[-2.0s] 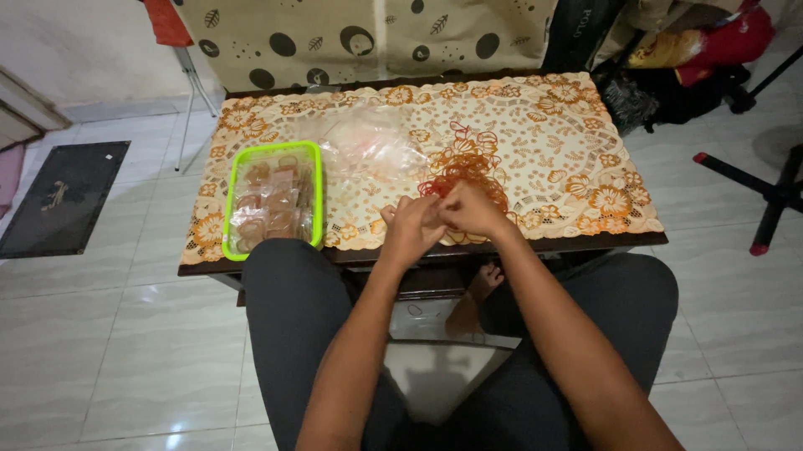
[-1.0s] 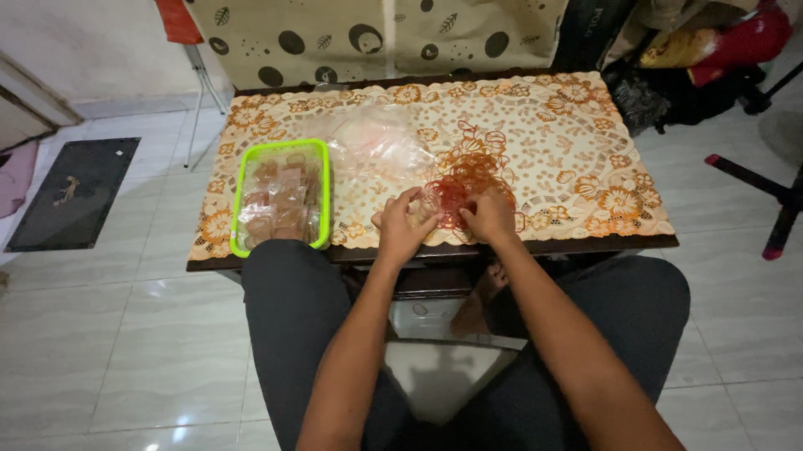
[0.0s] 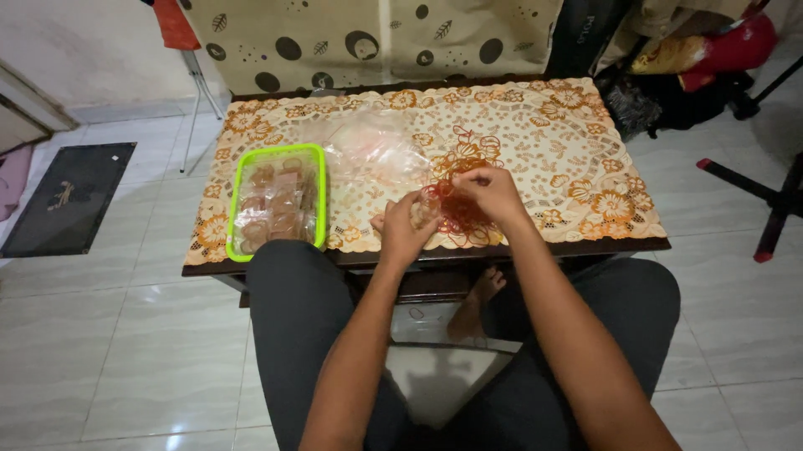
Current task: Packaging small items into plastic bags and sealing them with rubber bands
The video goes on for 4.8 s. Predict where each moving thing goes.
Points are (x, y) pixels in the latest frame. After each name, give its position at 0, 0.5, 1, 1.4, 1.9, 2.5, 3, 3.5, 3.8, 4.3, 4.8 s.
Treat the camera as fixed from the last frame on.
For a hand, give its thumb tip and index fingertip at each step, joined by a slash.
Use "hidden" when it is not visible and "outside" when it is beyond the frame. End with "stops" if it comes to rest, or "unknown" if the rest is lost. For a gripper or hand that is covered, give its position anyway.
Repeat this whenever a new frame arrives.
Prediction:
thin rubber band: (452, 185) (431, 211) hidden hidden hidden hidden hidden hidden hidden hidden hidden
thin rubber band: hidden hidden hidden hidden hidden hidden (486, 186) (486, 176) (468, 180) (435, 205) hidden
left hand: (441, 222)/(421, 192) (437, 229)/(431, 202) (441, 234)/(440, 216) (441, 223)/(427, 198) (438, 220)/(420, 193) (428, 219)/(409, 193) (431, 218)/(413, 190) (434, 219)/(416, 190) (441, 219)/(422, 189) (436, 227)/(431, 201) (436, 227)/(432, 211)
right hand: (452, 182)/(456, 177) (433, 220)/(431, 217) (411, 203)/(427, 223) (434, 182)/(447, 224) (479, 208)/(477, 207) (469, 210)/(471, 211) (486, 186)/(481, 188) (488, 177)/(485, 175) (473, 180)/(471, 173) (435, 215)/(433, 212) (413, 202)/(421, 223)

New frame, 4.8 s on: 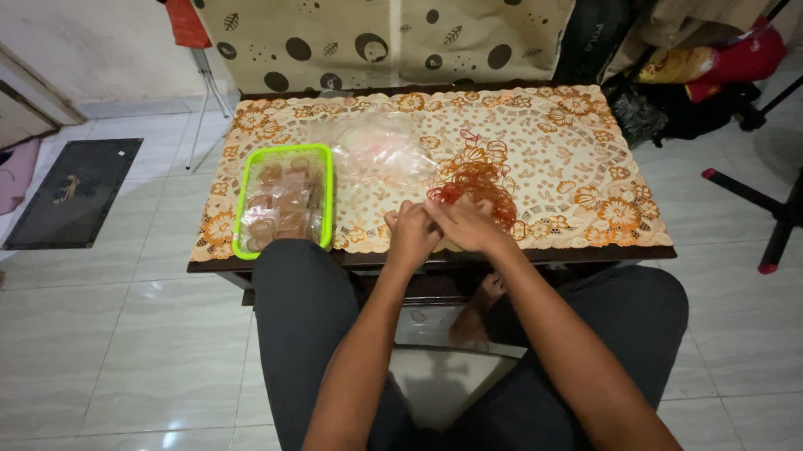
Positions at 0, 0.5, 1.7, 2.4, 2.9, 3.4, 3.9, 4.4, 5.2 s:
small clear plastic bag: (433, 222) (435, 212) (449, 227) (452, 238) (445, 237) (449, 228) (447, 228) (441, 228) (425, 239)
left hand: (443, 230)/(439, 215) (447, 222)/(434, 198) (453, 228)/(452, 209) (455, 224)/(457, 215) (444, 223)/(447, 217) (444, 216)/(443, 210) (447, 213)/(445, 206) (439, 213)/(438, 206) (422, 225)/(422, 223)
right hand: (422, 204)/(428, 226) (448, 176)/(446, 216) (460, 213)/(453, 207) (460, 228)/(455, 222) (458, 223)/(458, 221) (463, 220)/(460, 213) (458, 218)/(454, 211) (450, 222)/(447, 215) (428, 232)/(426, 229)

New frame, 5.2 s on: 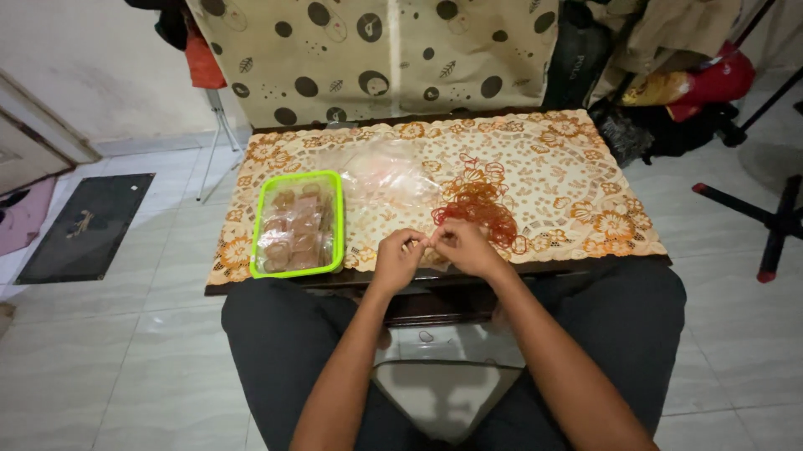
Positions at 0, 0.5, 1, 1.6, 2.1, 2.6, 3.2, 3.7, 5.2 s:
small clear plastic bag: (430, 254) (417, 246) (390, 249) (320, 213) (304, 203) (307, 200) (302, 199) hidden hidden
left hand: (427, 241)/(427, 240) (401, 230)/(402, 230) (372, 233)/(371, 231) (305, 220)/(310, 216) (286, 202)/(292, 201) (298, 198)/(295, 190) (296, 202)/(298, 191) (356, 201)/(357, 196) (418, 207)/(415, 211)
right hand: (434, 247)/(431, 245) (434, 237)/(434, 233) (404, 234)/(402, 228) (336, 193)/(338, 189) (317, 184)/(314, 181) (321, 189)/(316, 180) (302, 208)/(303, 191) (387, 210)/(388, 199) (434, 204)/(430, 197)

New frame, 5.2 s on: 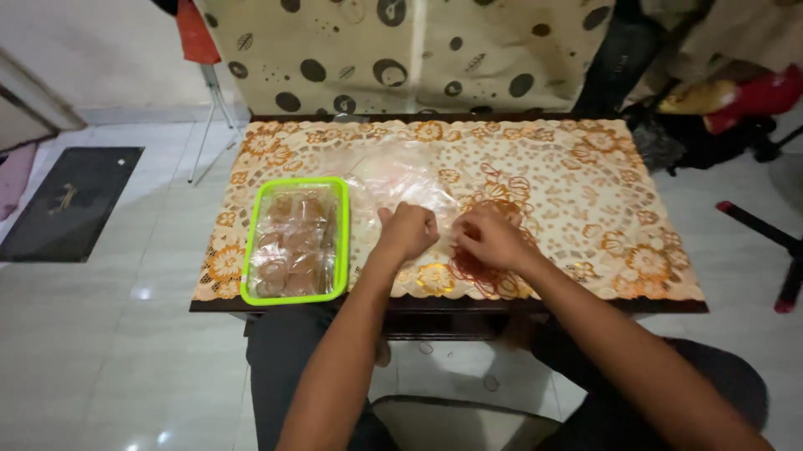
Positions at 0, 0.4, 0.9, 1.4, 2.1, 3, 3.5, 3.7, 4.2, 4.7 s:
small clear plastic bag: (443, 231) (467, 266) (468, 284) (462, 303) (463, 323) (479, 301) (485, 296) (485, 296) (484, 293) (483, 301)
left hand: (437, 233)/(433, 236) (456, 282)/(452, 284) (464, 309)/(457, 308) (472, 336)/(462, 308) (472, 364)/(479, 303) (493, 339)/(503, 283) (508, 330)/(505, 278) (507, 326)/(502, 278) (499, 314)/(495, 274) (494, 315)/(495, 292)
right hand: (457, 235)/(453, 224) (472, 283)/(474, 292) (476, 299)/(470, 291) (469, 298)/(466, 297) (471, 302)/(461, 310) (489, 295)/(484, 294) (497, 289)/(494, 287) (499, 288)/(495, 285) (521, 281)/(517, 281) (501, 293)/(492, 323)

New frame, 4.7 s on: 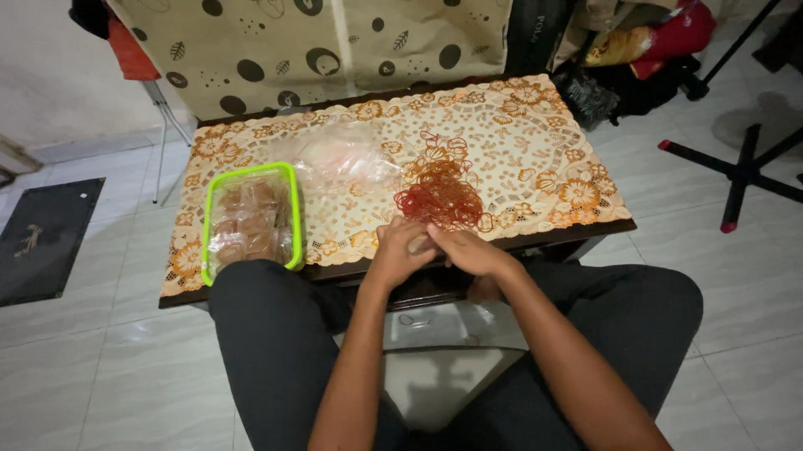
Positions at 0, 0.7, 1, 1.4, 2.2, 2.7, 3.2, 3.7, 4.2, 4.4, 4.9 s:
small clear plastic bag: (422, 242) (413, 251) (417, 243) (419, 241) (408, 226) (395, 198) (397, 208) (409, 211) (411, 218) stops
thin rubber band: hidden hidden hidden hidden hidden hidden (459, 176) (462, 167) (432, 198) (433, 200) (429, 205)
left hand: (437, 256)/(435, 235) (427, 259)/(425, 237) (425, 264)/(421, 228) (436, 260)/(421, 219) (429, 232)/(410, 206) (418, 202)/(399, 183) (422, 214)/(402, 192) (430, 222)/(405, 197) (434, 225)/(406, 198) stops
right hand: (429, 226)/(432, 259) (421, 257)/(418, 250) (430, 240)/(424, 237) (426, 239)/(420, 234) (480, 202)/(478, 200) (457, 186)/(448, 181) (462, 183)/(460, 185) (466, 167)/(465, 162) (437, 196)/(433, 191) stops

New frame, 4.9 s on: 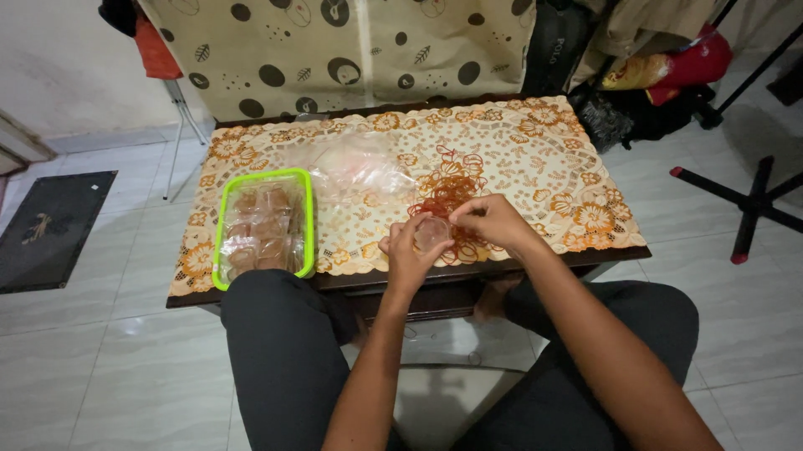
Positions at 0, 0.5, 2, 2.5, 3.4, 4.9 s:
small clear plastic bag: (432, 233) (434, 236) (395, 238) (406, 238) (419, 238) (409, 245)
thin rubber band: hidden hidden (477, 202) (480, 194) (431, 222) hidden
left hand: (454, 247)/(430, 215) (452, 249)/(429, 220) (417, 233)/(388, 217) (431, 243)/(401, 221) (441, 247)/(415, 222) (431, 250)/(404, 227)
right hand: (453, 219)/(449, 214) (452, 225)/(445, 219) (478, 203)/(473, 203) (485, 191)/(480, 186) (435, 222)/(430, 217) (488, 195)/(487, 190)

